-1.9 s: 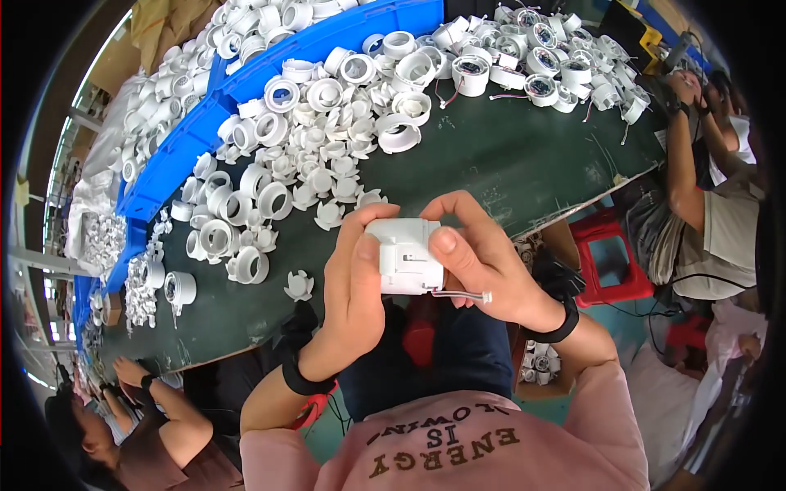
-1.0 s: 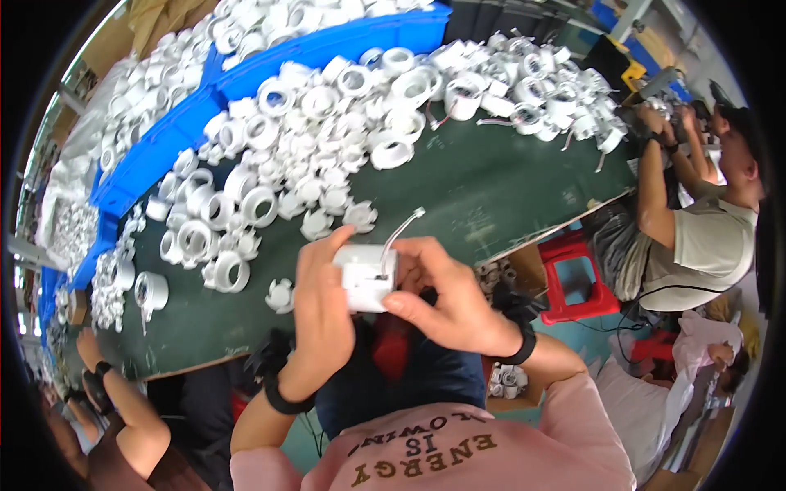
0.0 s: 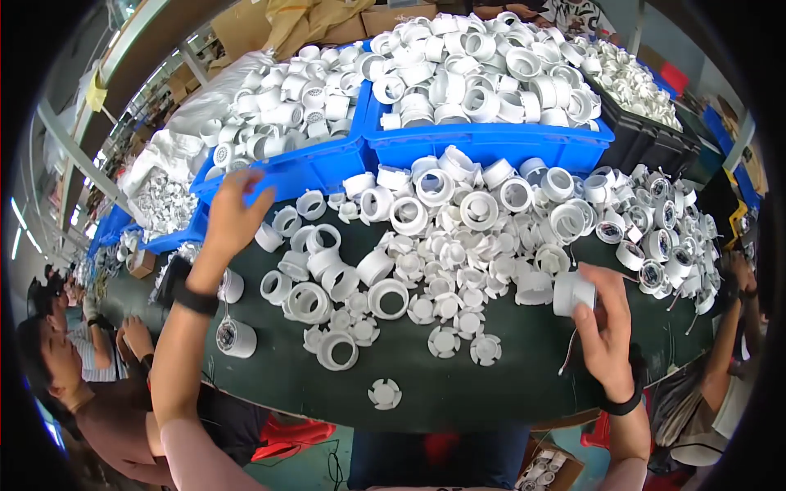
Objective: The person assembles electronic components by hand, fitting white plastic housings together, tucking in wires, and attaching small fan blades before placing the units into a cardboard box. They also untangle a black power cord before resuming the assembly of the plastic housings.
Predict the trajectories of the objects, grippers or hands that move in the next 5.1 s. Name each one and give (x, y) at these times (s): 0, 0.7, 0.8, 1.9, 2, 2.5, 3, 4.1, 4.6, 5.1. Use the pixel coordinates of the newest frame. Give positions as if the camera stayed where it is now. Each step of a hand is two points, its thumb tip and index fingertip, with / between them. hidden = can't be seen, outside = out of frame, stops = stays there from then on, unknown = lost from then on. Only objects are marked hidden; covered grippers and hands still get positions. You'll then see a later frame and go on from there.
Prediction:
round white wired module: (574, 293) (566, 279) (565, 279) (562, 277) (580, 274) (551, 376) (478, 440) (617, 302) (605, 328) (587, 344)
white cup-shaped housing with bracket: hidden hidden hidden (416, 103) (445, 175) (463, 331) (458, 359) (414, 346) (416, 374) (380, 435)
left hand: (270, 194)/(260, 176) (340, 92)/(346, 65) (343, 90)/(351, 64) (453, 107)/(436, 79) (465, 143)/(463, 141) (501, 313)/(519, 321) (484, 344)/(494, 353) (428, 332)/(460, 340) (424, 357)/(477, 380) (384, 457)/(427, 417)
right hand: (580, 304)/(585, 269) (562, 314)/(575, 276) (560, 316)/(574, 276) (559, 303)/(574, 261) (569, 304)/(585, 253) (545, 403)/(566, 336) (473, 454)/(475, 416) (631, 298)/(592, 289) (625, 348)/(614, 293) (620, 349)/(574, 330)

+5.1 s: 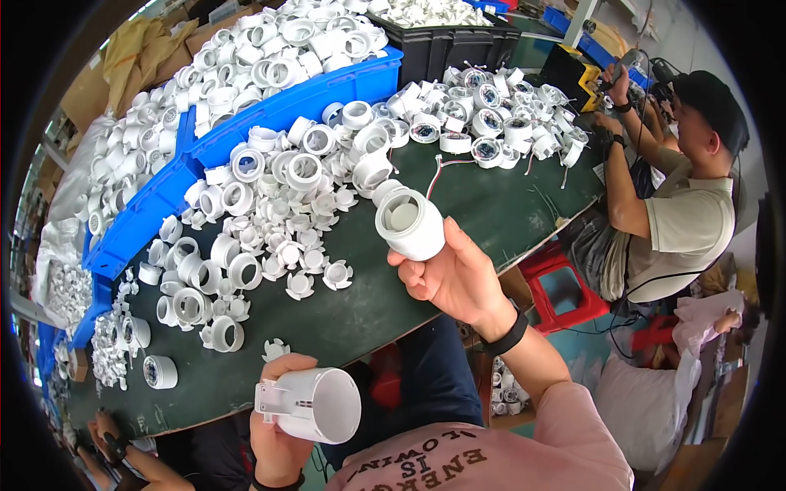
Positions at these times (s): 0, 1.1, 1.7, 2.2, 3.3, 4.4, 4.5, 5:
round white wired module: (410, 223) (388, 265) (390, 336) (382, 350) hidden hidden hidden hidden
white cup-shaped housing with bracket: (313, 404) (387, 354) (378, 346) (370, 355) (161, 369) stops
left hand: (264, 393)/(296, 349) (364, 331)/(343, 267) (323, 330)/(347, 307) (321, 351)/(339, 314) (144, 364)/(133, 363) (322, 348)/(318, 320) (326, 328)/(322, 303) (334, 329)/(315, 290)
right hand: (455, 214)/(399, 219) (416, 256)/(389, 235) (395, 383)/(381, 301) (387, 399)/(375, 318) (447, 187)/(433, 149) (471, 275)/(473, 265) (469, 276)/(473, 274) (521, 412)/(530, 408)

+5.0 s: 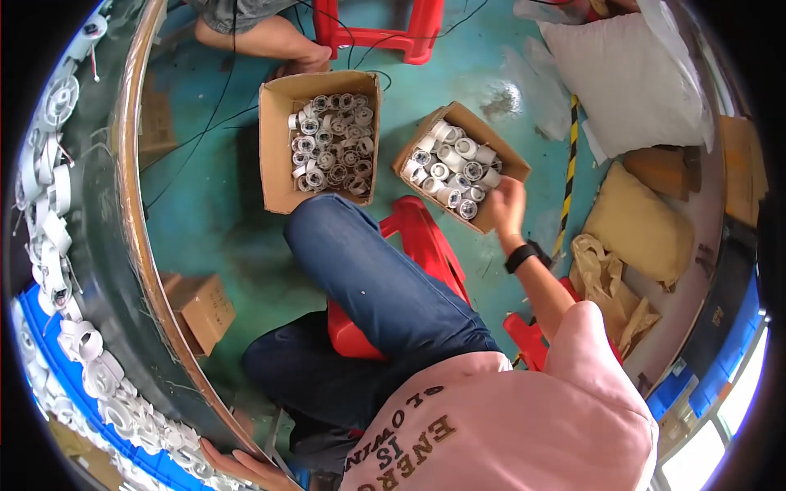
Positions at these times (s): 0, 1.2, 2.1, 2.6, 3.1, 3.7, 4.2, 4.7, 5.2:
bunch of white wired modules: hidden (47, 168) (71, 175) (220, 165) hidden hidden hidden hidden hidden
bunch of white wired modules: hidden hidden hidden hidden hidden hidden (60, 126) (68, 143) (93, 185)
left hand: (231, 452)/(203, 439) (69, 161)/(37, 222) (154, 114)/(47, 126) (253, 175)/(214, 121) (78, 227)/(42, 250) (52, 181)/(35, 218) (49, 172)/(39, 188) (66, 163)/(50, 179) (85, 184)/(72, 192)

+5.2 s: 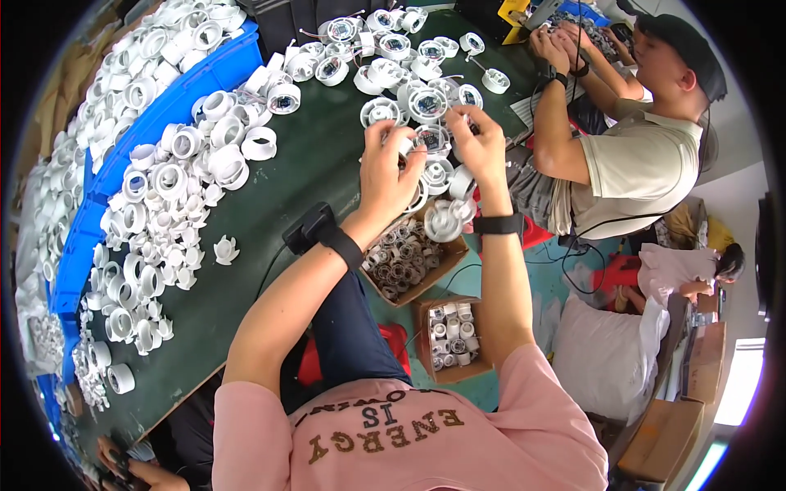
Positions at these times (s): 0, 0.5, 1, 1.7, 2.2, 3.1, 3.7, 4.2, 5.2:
bunch of white wired modules: (432, 166) (443, 185) hidden hidden hidden hidden hidden hidden hidden
bunch of white wired modules: hidden (425, 122) (425, 122) (432, 105) (434, 150) (454, 212) hidden hidden hidden
left hand: (423, 152)/(412, 137) (452, 221)/(450, 197) (437, 256)/(453, 222) (429, 113)/(393, 63) (435, 138)/(420, 106) (452, 241)/(465, 220) (346, 155)/(334, 136) (327, 124)/(311, 108) (358, 87)/(338, 69)
right hand: (452, 117)/(454, 115) (470, 200)/(471, 190) (488, 159)/(483, 147) (449, 47)/(451, 44) (437, 89)/(441, 94) (474, 196)/(470, 187) (281, 105)/(262, 59) (320, 104)/(301, 64) (416, 22)/(425, 13)

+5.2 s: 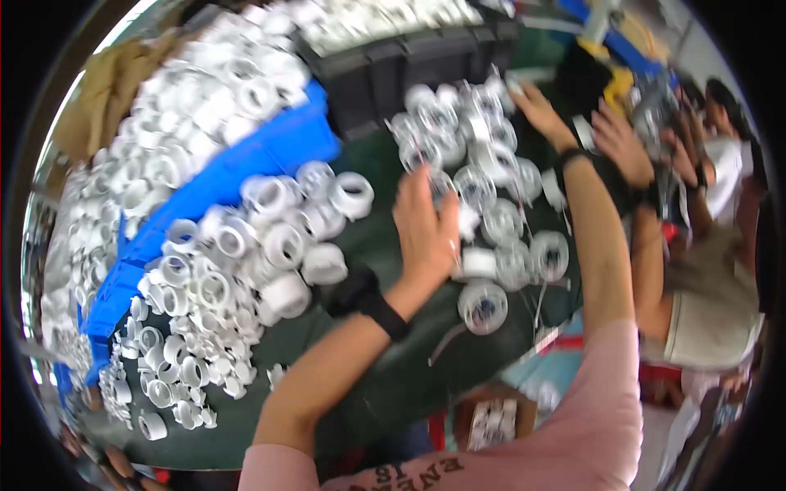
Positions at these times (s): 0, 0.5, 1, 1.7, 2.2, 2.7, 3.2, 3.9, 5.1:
bunch of white wired modules: (501, 252) (501, 252) (501, 252) (501, 252) (501, 252) (501, 252) (475, 225) (506, 324) hidden
bunch of white wired modules: hidden hidden hidden hidden hidden (424, 136) (424, 136) (424, 136) (431, 180)
left hand: (436, 196)/(411, 164) (488, 310)/(492, 277) outside outside (391, 420)/(400, 419) (413, 394)/(408, 368) (482, 271)/(420, 207) (501, 364)/(499, 326) (427, 212)/(382, 181)

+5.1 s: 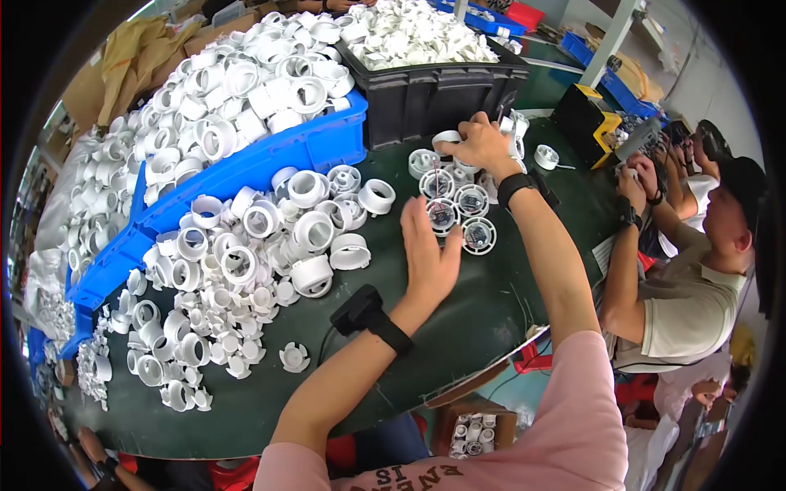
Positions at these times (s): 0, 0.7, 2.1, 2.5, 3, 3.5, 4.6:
bunch of white wired modules: (459, 203) (493, 240) (487, 231) (489, 249) (497, 276) (505, 320) hidden
left hand: (457, 228)/(422, 195) (474, 231)/(464, 210) (495, 278)/(483, 226) (484, 273)/(456, 229) (493, 278)/(465, 238) (499, 322)/(483, 284) (472, 226)/(443, 180)
right hand: (444, 150)/(463, 133) (482, 138)/(489, 126) (513, 119)/(518, 102) (514, 134)/(512, 134) (507, 193)/(499, 191) (519, 262)/(513, 252) (529, 323)/(529, 308)

